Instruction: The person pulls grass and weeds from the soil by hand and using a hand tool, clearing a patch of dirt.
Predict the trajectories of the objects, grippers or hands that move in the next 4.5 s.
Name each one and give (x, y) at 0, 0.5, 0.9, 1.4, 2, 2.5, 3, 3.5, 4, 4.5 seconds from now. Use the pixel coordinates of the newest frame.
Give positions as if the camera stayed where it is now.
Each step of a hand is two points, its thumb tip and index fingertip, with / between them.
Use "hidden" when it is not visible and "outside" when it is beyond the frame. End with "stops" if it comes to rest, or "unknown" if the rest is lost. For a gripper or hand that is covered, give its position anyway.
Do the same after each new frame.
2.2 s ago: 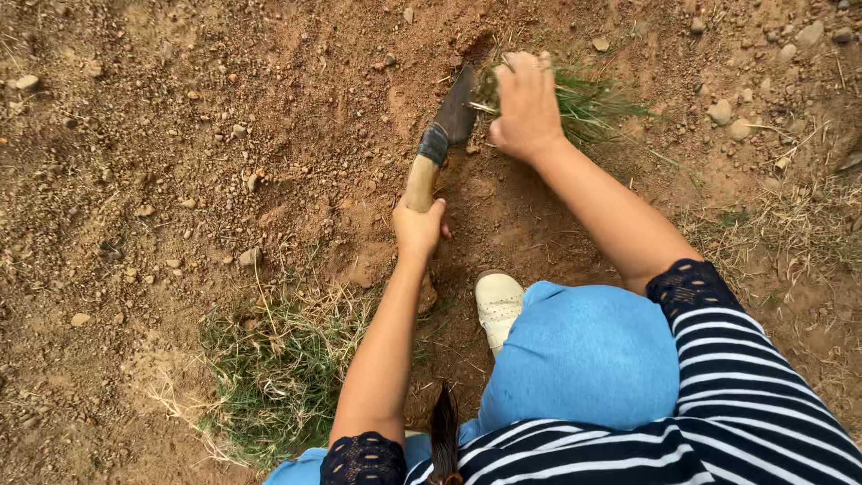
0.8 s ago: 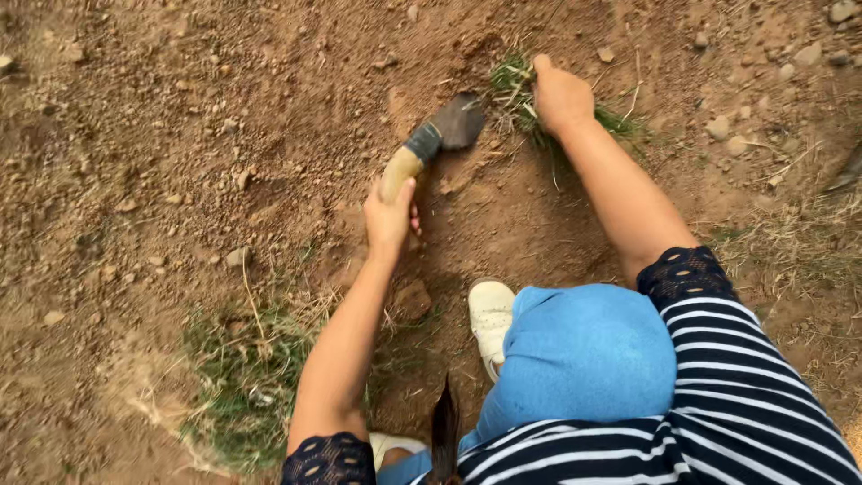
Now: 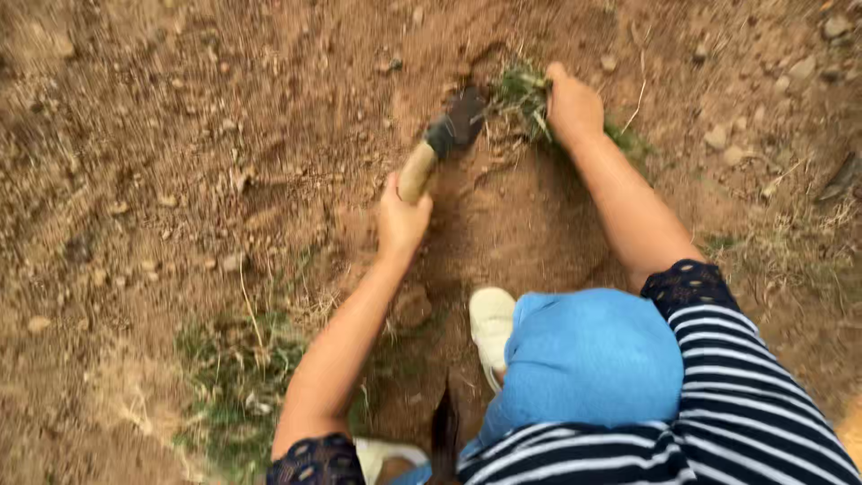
wooden-handled weeding blade: (435, 143) (344, 253) (444, 168) (347, 258) (461, 157) (385, 200) (425, 144) (444, 163) (380, 216) (446, 172)
clump of long green grass: (544, 105) (553, 102) (577, 106) (558, 71) (557, 95) (557, 65) (560, 59) (562, 73) (571, 68) (560, 119)
left hand: (428, 193)/(409, 170) (326, 312)/(325, 290) (438, 219)/(424, 206) (334, 316)/(330, 308) (458, 205)/(447, 197) (374, 252)/(368, 247) (416, 189)/(416, 191) (428, 223)/(413, 210) (360, 281)/(358, 271) (449, 216)/(438, 211)
right hand: (553, 90)/(556, 84) (566, 84)/(565, 71) (510, 133)/(490, 113) (540, 75)/(537, 72) (543, 99)/(544, 94) (552, 69)/(542, 66) (547, 75)/(536, 52) (523, 80)/(522, 75) (522, 70)/(528, 62) (517, 105)/(519, 101)

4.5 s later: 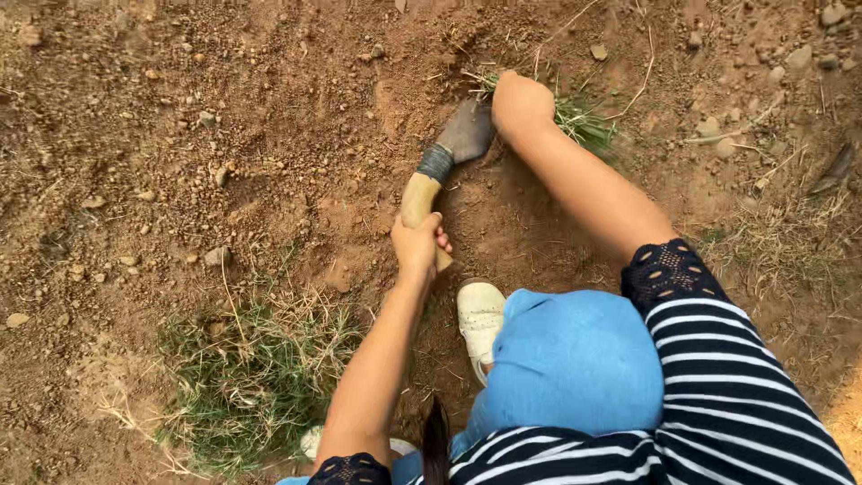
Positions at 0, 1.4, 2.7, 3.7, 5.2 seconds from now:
wooden-handled weeding blade: (434, 166) (191, 82) (349, 85) (432, 84) (435, 106)
left hand: (437, 210)/(426, 206) (266, 179)/(243, 151) (400, 177)/(378, 153) (422, 189)/(414, 172) (431, 144)/(417, 166)
right hand: (507, 96)/(510, 92) (510, 149)/(504, 84) (552, 99)/(555, 100) (551, 104)/(554, 104) (475, 110)/(462, 81)

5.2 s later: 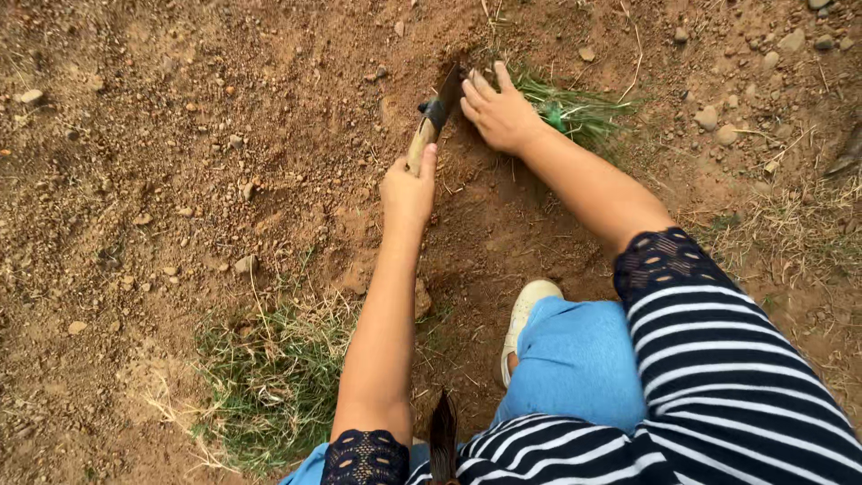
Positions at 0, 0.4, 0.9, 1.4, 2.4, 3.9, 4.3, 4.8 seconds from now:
wooden-handled weeding blade: (434, 115) (444, 95) (441, 101) (432, 109) (455, 131) (473, 171) (468, 169) (403, 161)
clump of long green grass: (550, 105) (536, 128) (534, 129) (538, 128) (543, 126) (504, 138) (500, 141) (531, 140)
left hand: (431, 148)/(422, 171) (449, 118)/(435, 150) (454, 128)/(433, 154) (440, 164)/(436, 160) (455, 173)/(449, 185) (488, 211)/(474, 201) (476, 207)/(465, 200) (406, 205)/(372, 192)
right hand: (475, 120)/(460, 93) (501, 117)/(505, 112) (508, 115)/(513, 113) (531, 121)/(531, 118) (545, 122)/(542, 119) (494, 120)/(499, 117) (491, 119)/(497, 121) (523, 121)/(528, 115)

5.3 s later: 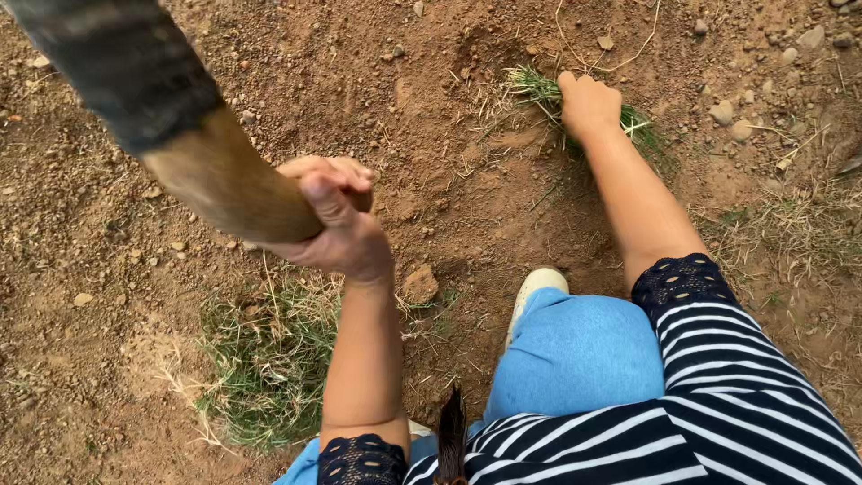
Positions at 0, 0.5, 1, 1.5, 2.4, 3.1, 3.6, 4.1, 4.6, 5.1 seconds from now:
wooden-handled weeding blade: (155, 108) (394, 68) (428, 54) (460, 54) (445, 121) (463, 155) (458, 157) (320, 85) (81, 290) hidden
clump of long green grass: (572, 108) (579, 113) (577, 105) (577, 120) (521, 169) (555, 163) (579, 123) (590, 109) (333, 188) (314, 265)
left hand: (329, 185)/(327, 176) (428, 164)/(409, 154) (450, 152)/(436, 140) (471, 149)/(447, 135) (452, 157)/(427, 178) (451, 185)/(444, 206) (447, 182)/(454, 211) (325, 136)/(291, 159) (99, 294)/(78, 303) (133, 250)/(124, 255)
right hand: (574, 97)/(570, 88) (579, 103)/(577, 98) (576, 97)/(575, 91) (577, 114)/(573, 107) (517, 135)/(524, 147) (548, 139)/(562, 158) (585, 106)/(599, 124) (589, 100)/(601, 110) (309, 208)/(341, 206) (309, 358)/(258, 313)

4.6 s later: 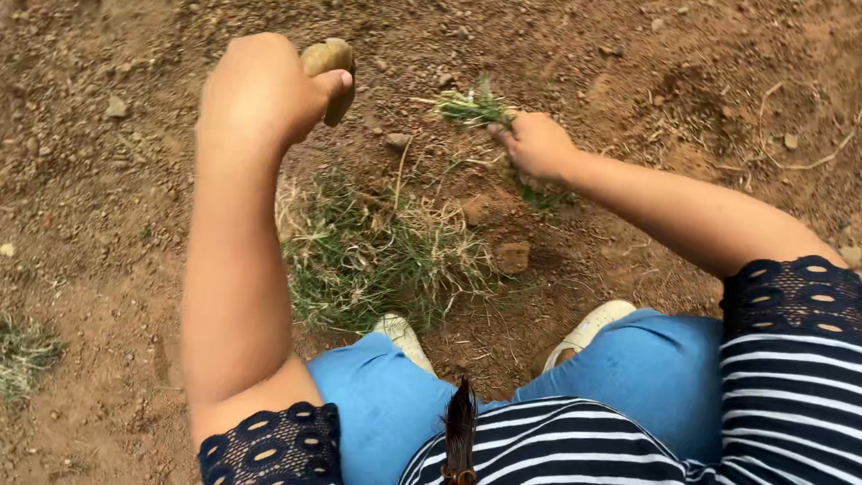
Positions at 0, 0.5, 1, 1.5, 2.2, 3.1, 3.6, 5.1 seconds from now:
wooden-handled weeding blade: (331, 70) hidden hidden hidden outside outside outside outside
clump of long green grass: (496, 128) (434, 185) (434, 185) (434, 185) (434, 185) hidden hidden hidden
left hand: (346, 82)/(315, 80) (352, 71)/(333, 72) (342, 87)/(336, 80) (356, 86)/(347, 73) outside outside outside outside
right hand: (489, 128)/(507, 144) (386, 260)/(366, 197) (411, 234)/(378, 194) (479, 34)/(481, 33) outside outside outside outside

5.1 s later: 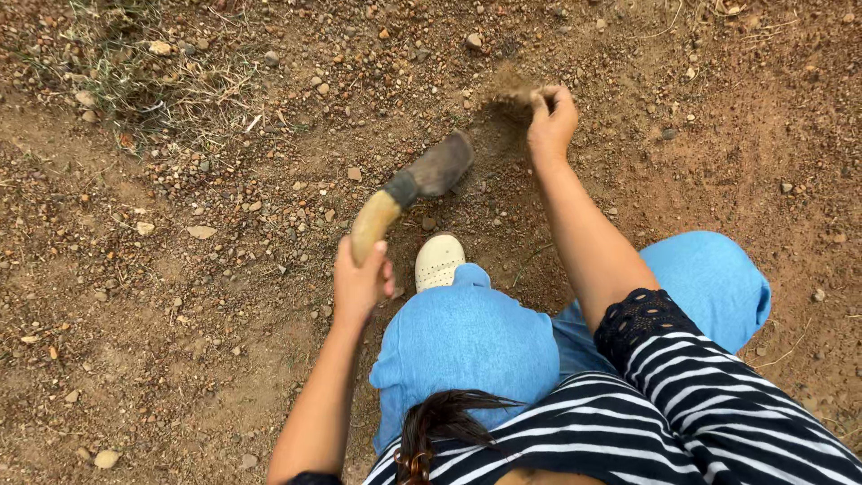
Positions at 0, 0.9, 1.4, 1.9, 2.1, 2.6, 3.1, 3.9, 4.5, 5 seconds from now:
wooden-handled weeding blade: (400, 191) (377, 150) (409, 141) (387, 163) (424, 131) (349, 139) (455, 66) outside outside outside
left hand: (385, 241)/(375, 236) (367, 208)/(353, 208) (397, 201)/(372, 194) (366, 232)/(339, 224) (412, 194)/(387, 188) (341, 217)/(321, 211) (440, 137)/(419, 124) outside (423, 8)/(406, 9) outside
right hand: (535, 93)/(538, 98) (499, 96)/(506, 93) (473, 108)/(475, 98) (479, 104)/(477, 96) (483, 103)/(481, 90) (462, 108)/(467, 104) (554, 111)/(553, 112) outside outside outside

